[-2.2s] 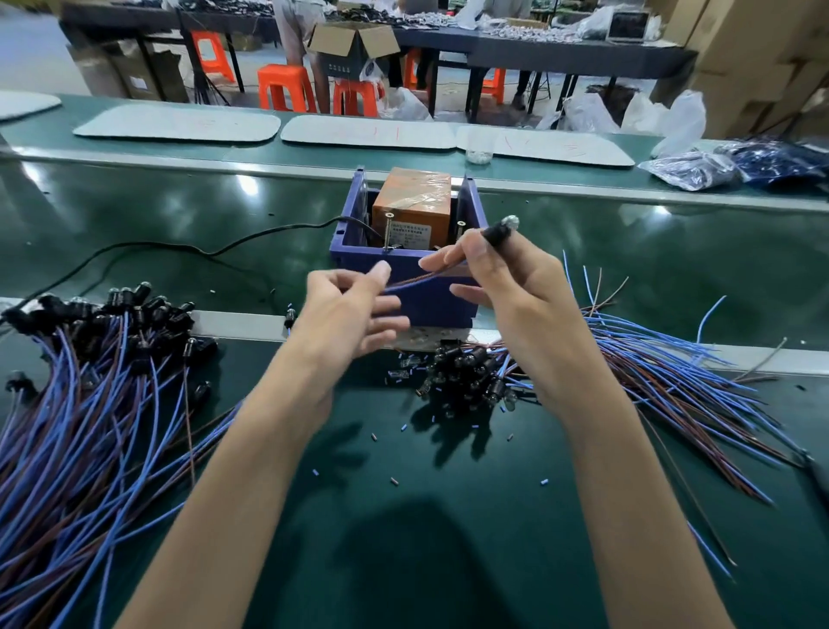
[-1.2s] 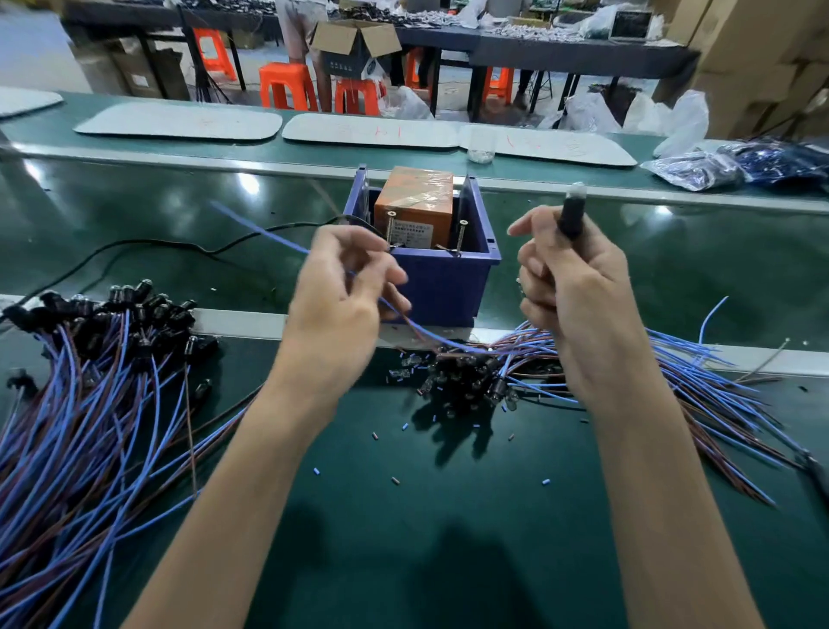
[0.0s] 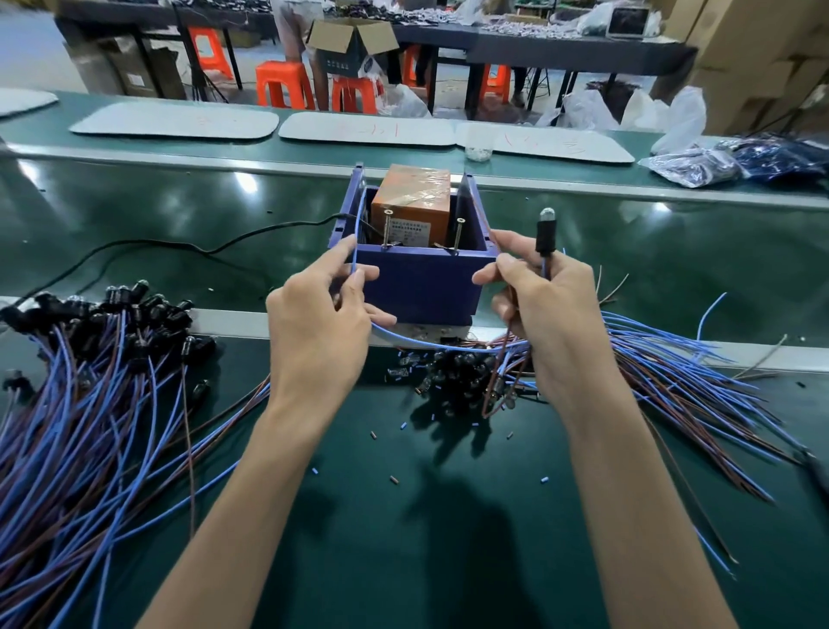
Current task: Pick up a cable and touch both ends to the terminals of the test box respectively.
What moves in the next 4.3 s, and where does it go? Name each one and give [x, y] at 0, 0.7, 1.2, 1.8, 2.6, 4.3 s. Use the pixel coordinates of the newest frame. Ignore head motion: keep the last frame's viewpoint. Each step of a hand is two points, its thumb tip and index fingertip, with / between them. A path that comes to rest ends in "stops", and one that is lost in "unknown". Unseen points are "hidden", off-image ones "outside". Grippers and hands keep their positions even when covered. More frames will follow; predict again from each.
blue and brown cable with small bulb: [464, 349] [466, 360] [460, 363] [460, 369] [459, 371] [611, 222]
blue and brown cable with small bulb: [253, 396] [253, 396] [253, 396] [253, 396] [253, 396] [275, 419]
left hand: [354, 268]/[359, 230] [339, 286]/[366, 262] [343, 294]/[381, 268] [358, 302]/[395, 275] [361, 303]/[391, 273] [290, 386]/[285, 376]
right hand: [500, 257]/[484, 232] [495, 282]/[477, 259] [491, 276]/[473, 260] [494, 272]/[472, 259] [488, 274]/[476, 282] [605, 223]/[613, 191]

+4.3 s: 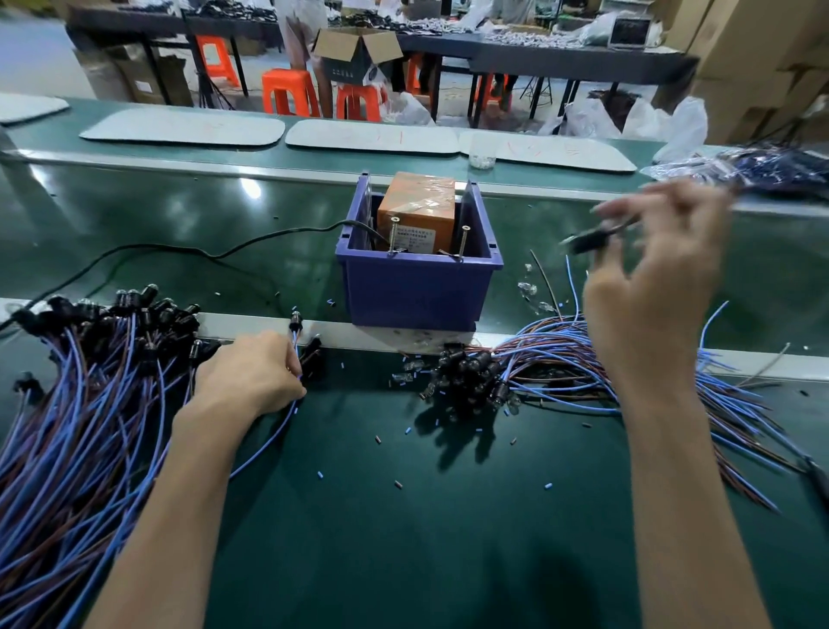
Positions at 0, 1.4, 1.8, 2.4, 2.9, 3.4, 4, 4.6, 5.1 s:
blue and brown cable with small bulb: [282, 421] [443, 304] [429, 284] [403, 300] [461, 411] [480, 429] [476, 380] [473, 382] [476, 390]
left hand: [295, 389]/[291, 379] [454, 299]/[427, 304] [409, 262]/[376, 235] [353, 253]/[229, 214] [419, 322]/[354, 217] [460, 337]/[497, 309] [385, 291]/[397, 241] [358, 309]/[385, 297] [375, 314]/[396, 268]
right hand: [609, 231]/[616, 199] [476, 256]/[447, 276] [505, 234]/[479, 252] [516, 235]/[492, 266] [478, 264]/[447, 296] [466, 294]/[458, 303] [494, 276]/[494, 303] [496, 292]/[495, 290] [488, 283]/[473, 276]

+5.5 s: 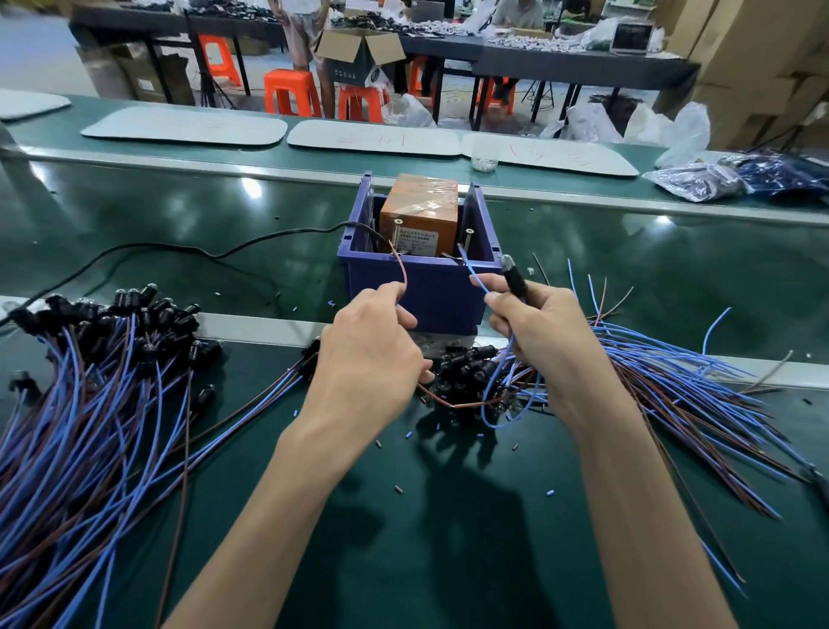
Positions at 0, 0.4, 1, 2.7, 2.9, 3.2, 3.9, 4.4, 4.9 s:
blue and brown cable with small bulb: [482, 403] [483, 409] [484, 407] [737, 206] [594, 281] [565, 368] hidden hidden hidden
blue and brown cable with small bulb: [246, 411] [246, 411] [246, 411] [258, 414] [256, 416] [258, 403] [265, 382] [389, 320] [435, 280]
left hand: [382, 324]/[408, 274] [392, 331]/[417, 281] [398, 335]/[418, 282] [303, 392]/[290, 384] [297, 384]/[288, 393] [298, 373]/[291, 380] [313, 347]/[304, 352] [440, 318]/[448, 302] [377, 242]/[341, 223]
right hand: [488, 291]/[468, 275] [489, 291]/[471, 282] [500, 292]/[493, 309] [803, 151]/[787, 135] [588, 278]/[578, 247] [522, 349]/[512, 327] [503, 307]/[493, 296] [433, 292]/[414, 306] [576, 204]/[548, 247]

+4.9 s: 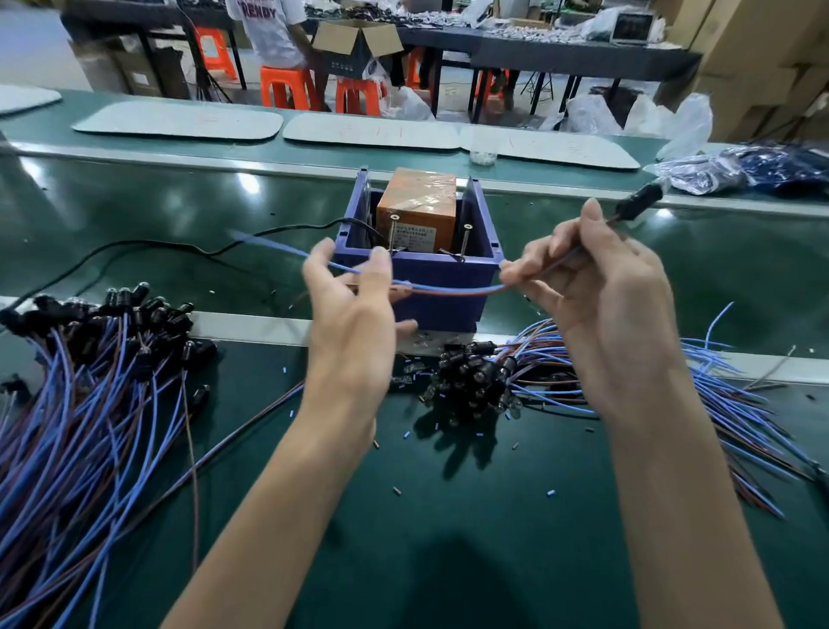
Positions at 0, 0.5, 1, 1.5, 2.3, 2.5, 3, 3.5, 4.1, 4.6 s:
blue and brown cable with small bulb: [434, 289] [461, 399] [476, 446] [475, 440] [502, 411] [504, 408] [513, 426] [504, 399] [496, 410] [493, 414]
left hand: [373, 245]/[337, 224] [397, 289]/[313, 200] [447, 286]/[481, 272] [458, 305]/[444, 248] [369, 288]/[400, 281] [368, 296]/[404, 285] [412, 311]/[422, 278] [372, 294]/[379, 273] [384, 302]/[395, 272] [390, 304]/[398, 273]
right hand: [581, 204]/[552, 250] [537, 233]/[516, 274] [460, 287]/[453, 287] [459, 298]/[459, 305] [552, 267]/[527, 252] [547, 269]/[523, 248] [541, 269]/[528, 259] [522, 280]/[510, 267] [505, 280]/[493, 272] [498, 286]/[486, 276]

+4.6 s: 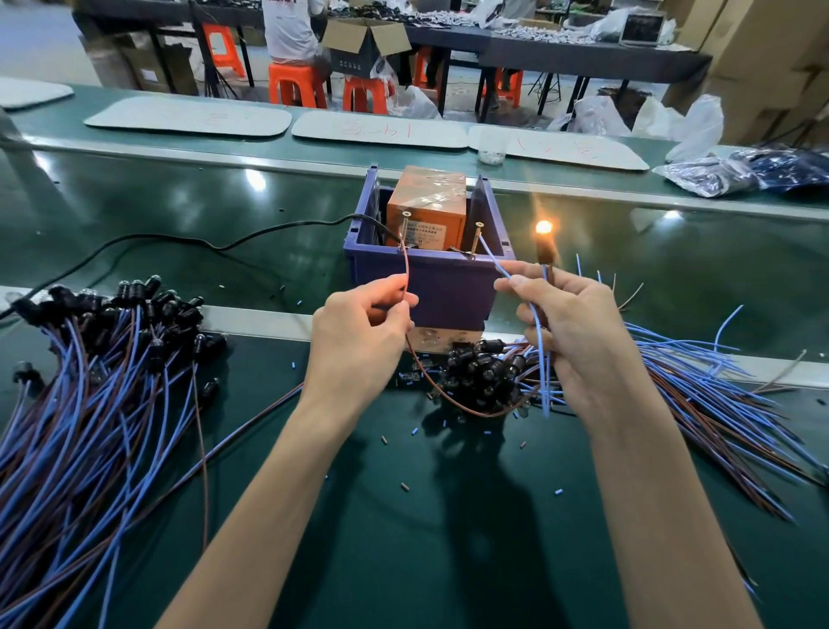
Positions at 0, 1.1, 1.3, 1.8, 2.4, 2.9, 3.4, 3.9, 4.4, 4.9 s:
blue and brown cable with small bulb: [505, 411] [468, 393] [481, 327] [765, 233] [570, 366] hidden hidden hidden hidden hidden
blue and brown cable with small bulb: [240, 429] [240, 429] [240, 429] [242, 434] [243, 435] hidden hidden [409, 332] hidden hidden
left hand: [400, 301]/[408, 270] [367, 344]/[411, 337] [349, 352]/[359, 334] [326, 378]/[331, 356] [327, 380]/[334, 379] [433, 314]/[438, 309] [381, 262]/[362, 232] [312, 253]/[266, 191] [396, 298]/[326, 179] [462, 307]/[468, 323]
right hand: [508, 285]/[497, 274] [558, 244]/[500, 275] [623, 223]/[569, 235] outside/[821, 157] [540, 341]/[510, 341] [427, 311]/[413, 324] [531, 220]/[493, 247] [576, 211]/[550, 249] [483, 266]/[478, 289] [456, 285]/[445, 296]

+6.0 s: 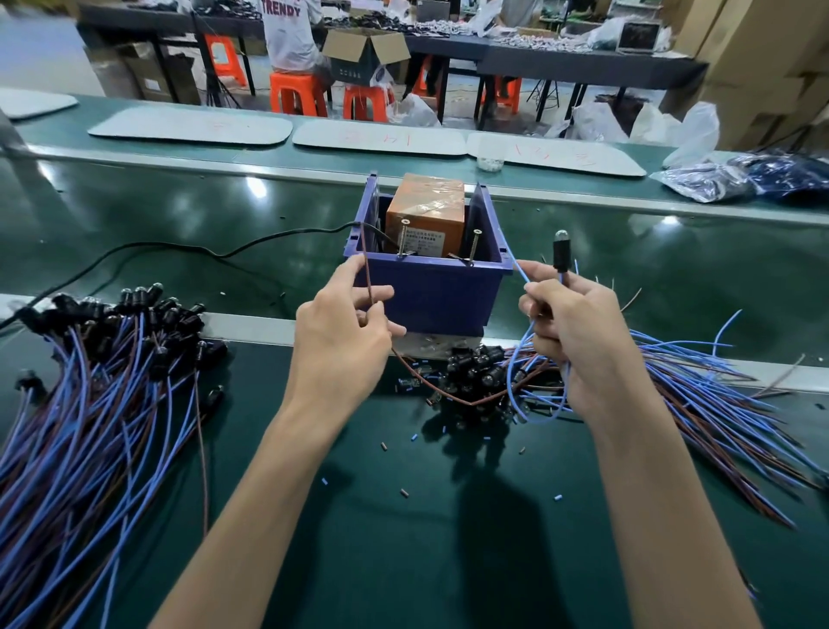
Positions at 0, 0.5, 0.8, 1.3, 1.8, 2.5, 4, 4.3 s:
blue and brown cable with small bulb: [492, 397] [495, 397] [494, 397] [494, 400] [497, 400] [495, 404] [573, 374] [572, 378]
left hand: [371, 301]/[365, 247] [389, 300]/[390, 271] [386, 301]/[391, 274] [382, 306]/[397, 273] [387, 309]/[407, 279] [393, 307]/[408, 278] [214, 377]/[232, 349] [228, 387]/[226, 347]
right hand: [529, 292]/[510, 267] [510, 294]/[491, 276] [509, 294]/[491, 277] [508, 294]/[488, 278] [509, 294]/[485, 279] [507, 291]/[485, 281] [532, 362]/[521, 355] [513, 354]/[507, 342]

